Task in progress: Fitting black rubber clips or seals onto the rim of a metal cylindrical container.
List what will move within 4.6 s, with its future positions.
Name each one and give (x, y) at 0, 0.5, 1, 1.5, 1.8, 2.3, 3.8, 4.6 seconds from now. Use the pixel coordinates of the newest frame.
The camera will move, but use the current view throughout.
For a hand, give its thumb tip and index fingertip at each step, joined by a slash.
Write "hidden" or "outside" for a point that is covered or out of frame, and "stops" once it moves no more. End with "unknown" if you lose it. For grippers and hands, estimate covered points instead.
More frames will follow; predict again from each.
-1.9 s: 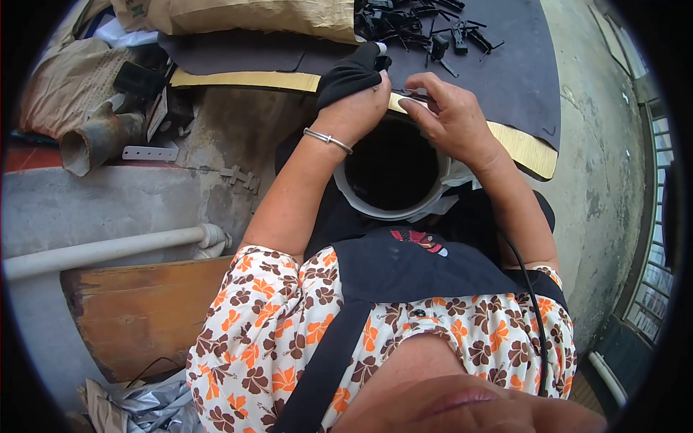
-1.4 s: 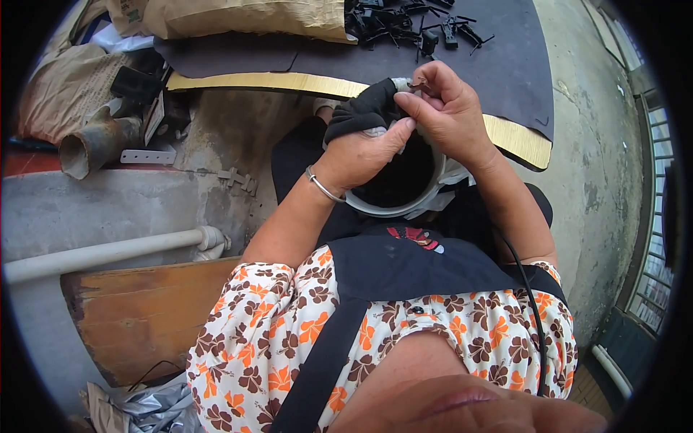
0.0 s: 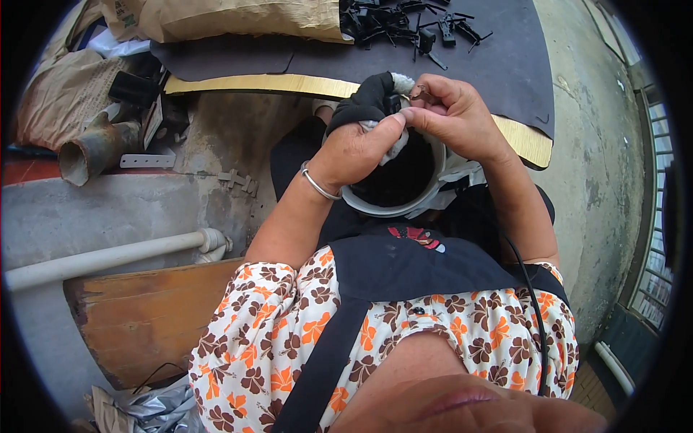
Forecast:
small metal trimming tool: (415, 97) (422, 63) (427, 38) (417, 72) (421, 79) hidden hidden (437, 110)
black plastic clip: (426, 41) (426, 41) (426, 45) (406, 94) (406, 103) (395, 102) (378, 101) (406, 86)
left hand: (400, 118)/(407, 92) (391, 113)/(393, 96) (390, 127)/(388, 106) (403, 86)/(415, 78) (410, 109)/(420, 97) (397, 106)/(401, 79) (385, 111)/(391, 97) (419, 103)/(408, 76)
right hand: (404, 114)/(412, 111) (392, 106)/(406, 116) (427, 40)/(433, 31) (415, 78)/(409, 66) (403, 91)/(416, 89) (400, 95)/(411, 104) (386, 103)/(394, 117) (451, 110)/(445, 106)

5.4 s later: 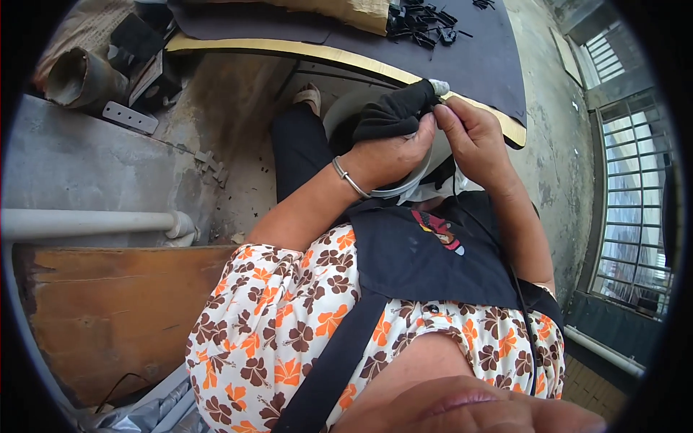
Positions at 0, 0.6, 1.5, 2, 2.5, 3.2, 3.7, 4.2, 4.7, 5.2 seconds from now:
small metal trimming tool: (442, 101) (444, 113) (436, 114) (458, 94) (473, 80) (480, 72) (453, 104) (438, 82) (428, 99) (418, 114)
black plastic clip: (446, 36) (446, 36) (446, 36) (446, 36) (446, 36) (473, 56) (443, 84) (429, 90) (427, 84) (417, 79)
left hand: (432, 118)/(440, 97) (422, 121)/(421, 101) (427, 116)/(434, 105) (418, 121)/(426, 111) (397, 150)/(406, 127) (412, 90)/(422, 87) (429, 81)/(449, 93) (430, 104)/(433, 88) (420, 100)/(422, 81) (418, 94)/(415, 76)
right hand: (436, 110)/(436, 117) (439, 118)/(437, 120) (436, 122)/(442, 129) (419, 116)/(418, 130) (468, 81)/(474, 80) (467, 68)/(474, 63) (459, 108)/(445, 84) (424, 87)/(433, 89) (420, 93)/(418, 103) (420, 118)/(416, 115)

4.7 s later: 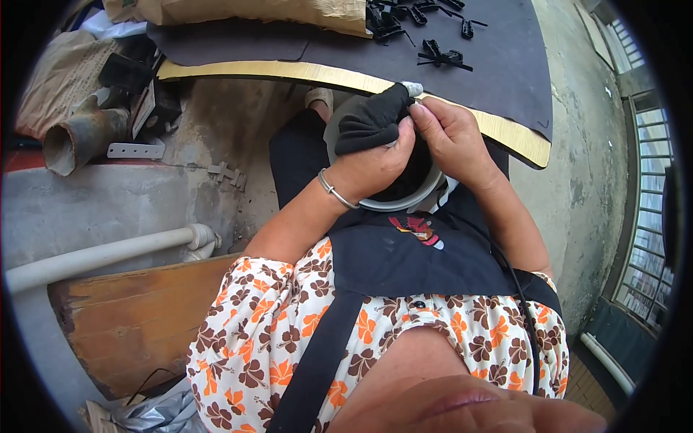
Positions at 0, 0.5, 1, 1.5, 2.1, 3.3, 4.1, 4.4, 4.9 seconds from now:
small metal trimming tool: (424, 113) (416, 129) (421, 115) (426, 116) (430, 118) (421, 100) hidden hidden (453, 66)
black plastic clip: (407, 109) (395, 102) (400, 113) (406, 118) hidden hidden hidden hidden hidden
black plastic clip: (430, 50) (430, 50) (430, 50) (430, 50) (405, 100) (404, 106) (401, 109) (396, 112) hidden
left hand: (410, 119)/(412, 94) (406, 113)/(406, 87) (403, 123)/(409, 107) (411, 128)/(411, 111) (395, 86)/(412, 80) (410, 115)/(411, 89) (407, 117)/(412, 101) (403, 122)/(407, 104) (400, 96)/(394, 70)
right hand: (413, 106)/(414, 117) (417, 134)/(414, 129) (417, 124)/(421, 129) (410, 121)/(410, 140) (424, 122)/(420, 114) (417, 109)/(412, 122) (414, 116)/(419, 127) (402, 116)/(400, 131) (454, 69)/(455, 61)

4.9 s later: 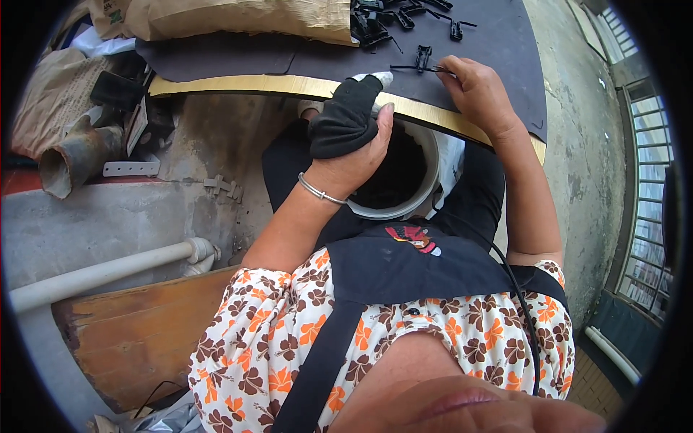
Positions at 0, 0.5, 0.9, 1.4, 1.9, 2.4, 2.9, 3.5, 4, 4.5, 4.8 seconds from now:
small metal trimming tool: (442, 70) (431, 104) (413, 103) (414, 104) (411, 130) (401, 117) (404, 114) (408, 109) (414, 100) (412, 44) (442, 77)
black plastic clip: (422, 58) (415, 116) (402, 115) (383, 103) (377, 99) (384, 114) (389, 116) (395, 119) (396, 116) hidden hidden
left hand: (388, 106)/(380, 80) (414, 129)/(420, 106) (405, 121)/(407, 91) (399, 117)/(390, 84) (383, 107)/(386, 83) (391, 124)/(400, 110) (397, 128)/(405, 113) (393, 129)/(382, 86) (397, 125)/(387, 106) (391, 137)/(378, 119) (373, 107)/(368, 80)
right hand: (442, 73)/(444, 65) (416, 111)/(424, 113) (408, 110)/(414, 123) (414, 108)/(405, 115) (415, 136)/(411, 132) (405, 123)/(412, 130) (400, 121)/(402, 131) (397, 124)/(394, 111) (402, 116)/(393, 105) (405, 47)/(413, 37) (438, 81)/(447, 81)

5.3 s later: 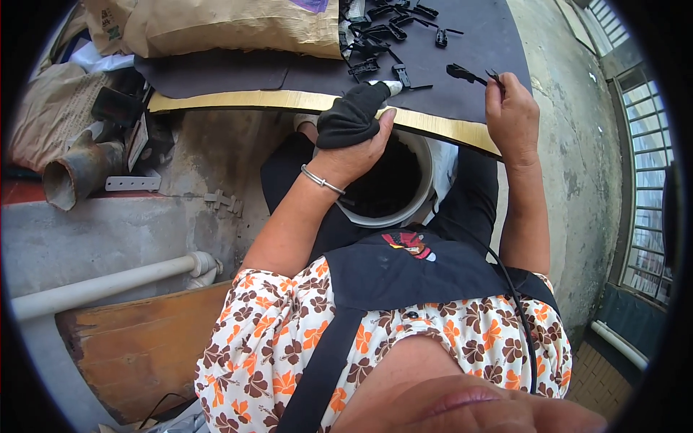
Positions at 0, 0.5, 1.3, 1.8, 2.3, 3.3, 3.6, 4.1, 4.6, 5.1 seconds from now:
small metal trimming tool: (495, 79) (422, 136) (404, 138) (392, 151) (420, 138) (432, 90) (403, 127) (401, 120) (400, 129) (398, 136)
black plastic clip: (460, 73) (400, 143) (389, 137) (372, 144) (397, 138) hidden hidden hidden hidden hidden
black plastic clip: (402, 76) (402, 76) (402, 76) (402, 76) (402, 76) (407, 78) (381, 115) (383, 126) (372, 121) (361, 116)
left hand: (393, 112)/(389, 82) (399, 148)/(402, 125) (393, 149)/(403, 123) (380, 140)/(384, 108) (403, 151)/(414, 138) (384, 122)/(393, 124) (374, 103)/(388, 95) (390, 136)/(395, 105) (386, 139)/(390, 117) (372, 121)/(373, 93)
right hand: (492, 77)/(498, 85) (414, 157)/(422, 137) (399, 152)/(407, 156) (393, 167)/(390, 152) (409, 145)/(413, 152) (428, 93)/(427, 86) (402, 137)/(407, 130) (397, 128)/(409, 135) (387, 129)/(390, 140) (406, 143)/(402, 136)

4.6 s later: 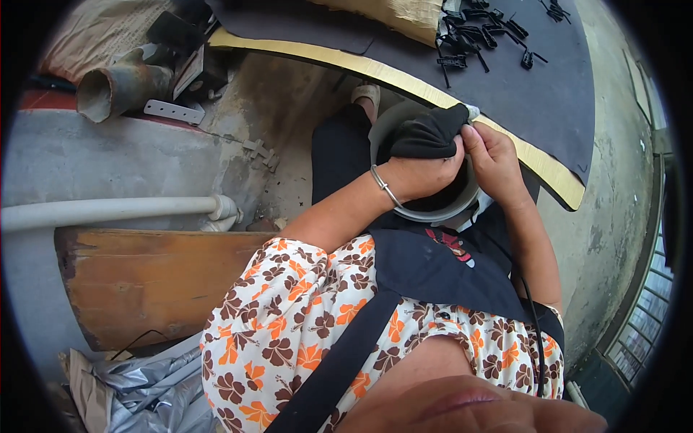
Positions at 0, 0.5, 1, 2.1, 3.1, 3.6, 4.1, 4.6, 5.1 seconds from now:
small metal trimming tool: (473, 132) (468, 138) (475, 137) (461, 97) (462, 154) (480, 125) (471, 114) (469, 123) (464, 131)
black plastic clip: (456, 115) (447, 107) (460, 130) hidden hidden hidden hidden hidden hidden
black plastic clip: (452, 63) (452, 63) (452, 63) (452, 63) (475, 114) (466, 124) (459, 120) (453, 104) (444, 98)
left hand: (460, 138)/(469, 118) (453, 116)/(459, 90) (467, 142)/(468, 142) (445, 90)/(451, 71) (426, 108)/(424, 85) (461, 140)/(471, 112) (461, 127)/(471, 103) (461, 118)/(461, 91) (444, 104)/(454, 88)
right hand: (461, 128)/(459, 139) (474, 147)/(471, 139) (474, 142)/(479, 150) (460, 96)/(469, 88) (468, 145)/(474, 141) (461, 127)/(471, 135) (465, 122)/(468, 133) (461, 133)/(459, 123) (472, 136)/(472, 132)

